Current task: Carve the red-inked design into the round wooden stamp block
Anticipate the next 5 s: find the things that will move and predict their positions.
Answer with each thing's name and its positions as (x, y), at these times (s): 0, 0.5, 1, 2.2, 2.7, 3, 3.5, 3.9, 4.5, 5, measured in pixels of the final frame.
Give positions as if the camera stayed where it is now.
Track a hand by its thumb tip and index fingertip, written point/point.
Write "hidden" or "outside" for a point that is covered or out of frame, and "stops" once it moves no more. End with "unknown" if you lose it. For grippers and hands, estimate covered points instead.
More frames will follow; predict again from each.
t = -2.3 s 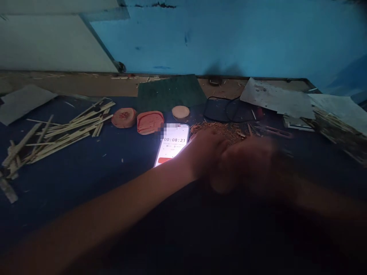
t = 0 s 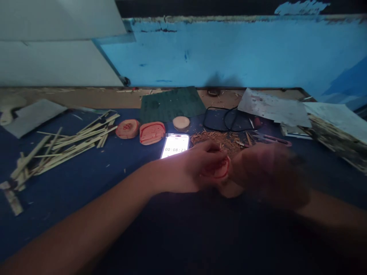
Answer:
round wooden stamp block with red design: (218, 167) (217, 170) (218, 169) (213, 173) (215, 166) stops
wooden-handled carving knife: hidden (259, 145) hidden (260, 150) (264, 166) (257, 169) (247, 175) stops
left hand: (224, 183)/(231, 170) (223, 186)/(230, 175) (225, 187)/(233, 175) (224, 186)/(236, 168) (225, 191)/(231, 152) (223, 192)/(232, 152) (222, 191)/(231, 152) (222, 191)/(227, 151) (220, 190)/(228, 151) (222, 175)/(224, 149)
right hand: (255, 149)/(268, 187) (238, 127)/(258, 168) unknown

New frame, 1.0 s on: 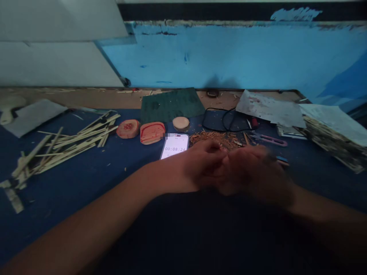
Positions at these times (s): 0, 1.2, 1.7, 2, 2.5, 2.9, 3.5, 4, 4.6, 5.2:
round wooden stamp block with red design: (217, 168) (212, 171) (214, 165) (214, 166) (214, 166) (214, 165) (214, 165) (213, 164) (214, 166) (208, 169)
wooden-handled carving knife: hidden (254, 148) (259, 164) (253, 167) (244, 173) (244, 173) (244, 173) (244, 173) (244, 173) hidden
slim wooden-handled carving chisel: hidden hidden hidden hidden hidden (267, 157) (266, 158) (263, 155) (271, 156) (253, 166)
left hand: (223, 185)/(231, 174) (223, 185)/(234, 167) (223, 190)/(229, 152) (222, 190)/(230, 152) (220, 190)/(229, 152) (220, 189)/(226, 151) (219, 188)/(226, 151) (220, 174)/(223, 149) (220, 172)/(222, 156) (188, 152)/(169, 145)

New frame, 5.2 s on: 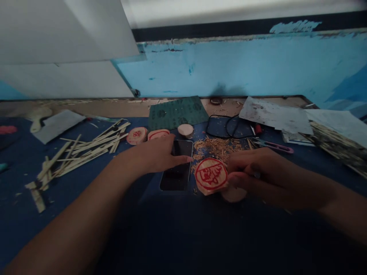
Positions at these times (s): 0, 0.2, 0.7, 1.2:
slim wooden-handled carving chisel: (249, 173) (246, 172) (247, 166) (244, 170)
left hand: (192, 158)/(174, 150) (187, 155)/(174, 148) (185, 142)/(188, 144) (165, 154)/(183, 141)
right hand: (226, 182)/(238, 192) (226, 180)/(239, 190) (229, 182)/(257, 184) (225, 178)/(252, 186)

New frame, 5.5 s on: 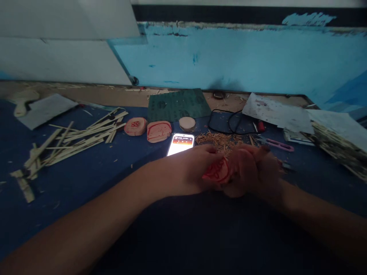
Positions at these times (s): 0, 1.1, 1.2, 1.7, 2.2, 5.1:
slim wooden-handled carving chisel: (255, 157) (254, 171) (254, 169) (246, 183) (246, 182) hidden
right hand: (234, 152)/(237, 173) (236, 165)/(239, 181) (236, 165)/(240, 181) (248, 170)/(245, 182) (243, 169)/(245, 183) unknown

